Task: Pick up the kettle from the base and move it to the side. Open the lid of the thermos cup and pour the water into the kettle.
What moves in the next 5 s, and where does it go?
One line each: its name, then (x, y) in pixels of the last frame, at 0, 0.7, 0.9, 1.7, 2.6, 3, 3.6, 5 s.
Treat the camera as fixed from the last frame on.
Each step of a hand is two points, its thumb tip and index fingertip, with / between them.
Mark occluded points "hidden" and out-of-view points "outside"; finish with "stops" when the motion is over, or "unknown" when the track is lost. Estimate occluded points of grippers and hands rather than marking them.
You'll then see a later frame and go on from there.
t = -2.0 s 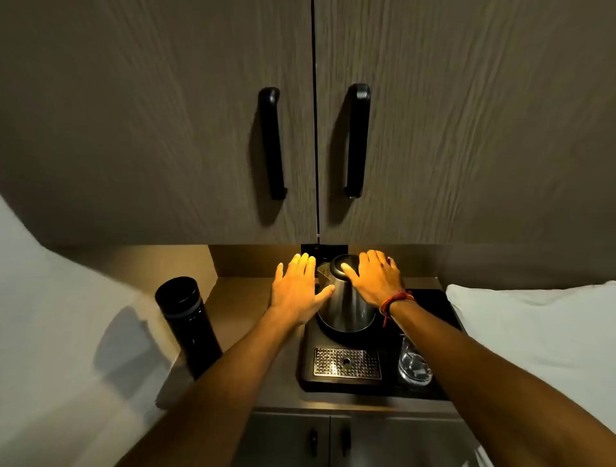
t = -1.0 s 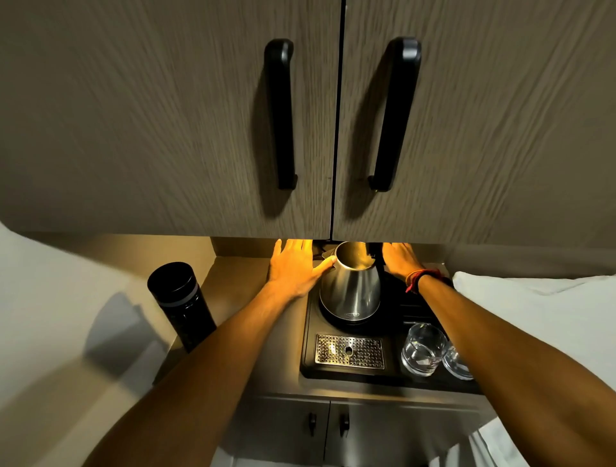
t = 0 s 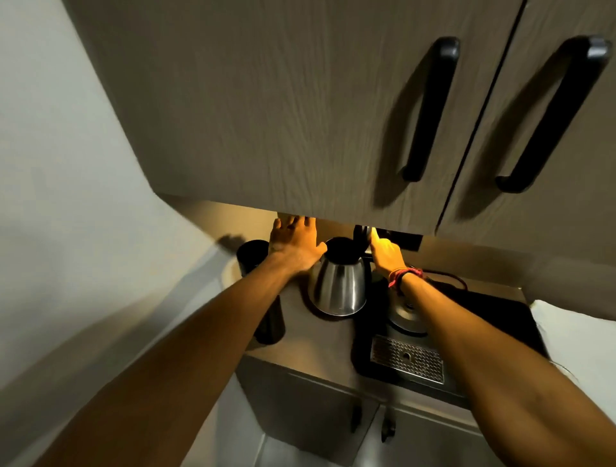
stainless steel electric kettle: (339, 282) (307, 291) stops
black thermos bottle: (265, 300) (265, 300) (265, 300) (265, 300) (265, 300) (263, 301) (261, 300) (252, 280)
round black thermos lid: (253, 253) (258, 250) (258, 250) (296, 284) (309, 345) stops
left hand: (325, 242)/(309, 218) (275, 265)/(267, 243) (275, 263)/(263, 242) (316, 304)/(302, 275) (281, 279)/(240, 252) (283, 295)/(256, 272) (285, 293)/(263, 260) (283, 290)/(267, 255)
right hand: (383, 261)/(387, 254) (329, 250)/(333, 251) (330, 256)/(334, 243) (335, 264)/(333, 239) (326, 250)/(330, 233) (334, 250)/(333, 231) stops

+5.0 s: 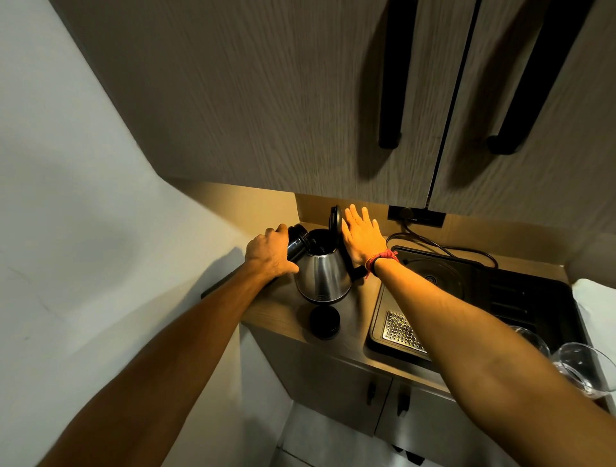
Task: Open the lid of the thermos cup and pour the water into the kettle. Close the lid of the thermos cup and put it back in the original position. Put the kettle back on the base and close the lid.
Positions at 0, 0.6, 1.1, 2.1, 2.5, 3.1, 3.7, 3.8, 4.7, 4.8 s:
black thermos bottle: (265, 258) (263, 258) (280, 271) (272, 269) (272, 269) (272, 269) (272, 277) (274, 280) (271, 264) (271, 264)
round black thermos lid: (324, 321) (324, 321) (324, 321) (324, 321) (324, 321) (317, 326) (266, 226) (262, 232) stops
left hand: (294, 268)/(279, 234) (297, 266)/(281, 233) (297, 262)/(271, 242) (321, 265)/(308, 229) (322, 268)/(309, 231) (302, 329)/(295, 297) (280, 272)/(249, 259) (283, 266)/(258, 252) (337, 272)/(325, 242) (334, 265)/(315, 224)
right hand: (344, 224)/(349, 212) (345, 225)/(349, 211) (342, 226)/(344, 220) (327, 240)/(327, 223) (328, 249)/(328, 233) (308, 340)/(308, 305) (255, 251)/(254, 208) (251, 250)/(249, 213) (342, 254)/(346, 233) (346, 252)/(349, 239)

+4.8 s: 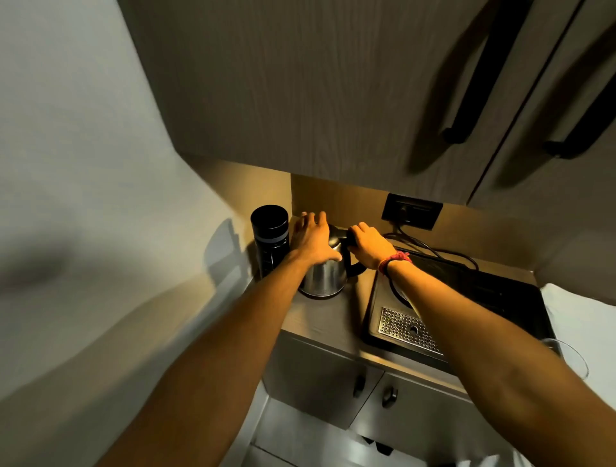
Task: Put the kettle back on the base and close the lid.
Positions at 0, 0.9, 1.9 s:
stainless steel electric kettle: (324, 264) (400, 247) (448, 271)
left hand: (339, 259)/(321, 217) (428, 249)/(398, 210) (457, 278)/(431, 223)
right hand: (351, 246)/(353, 235) (448, 236)/(443, 226) (483, 267)/(506, 243)

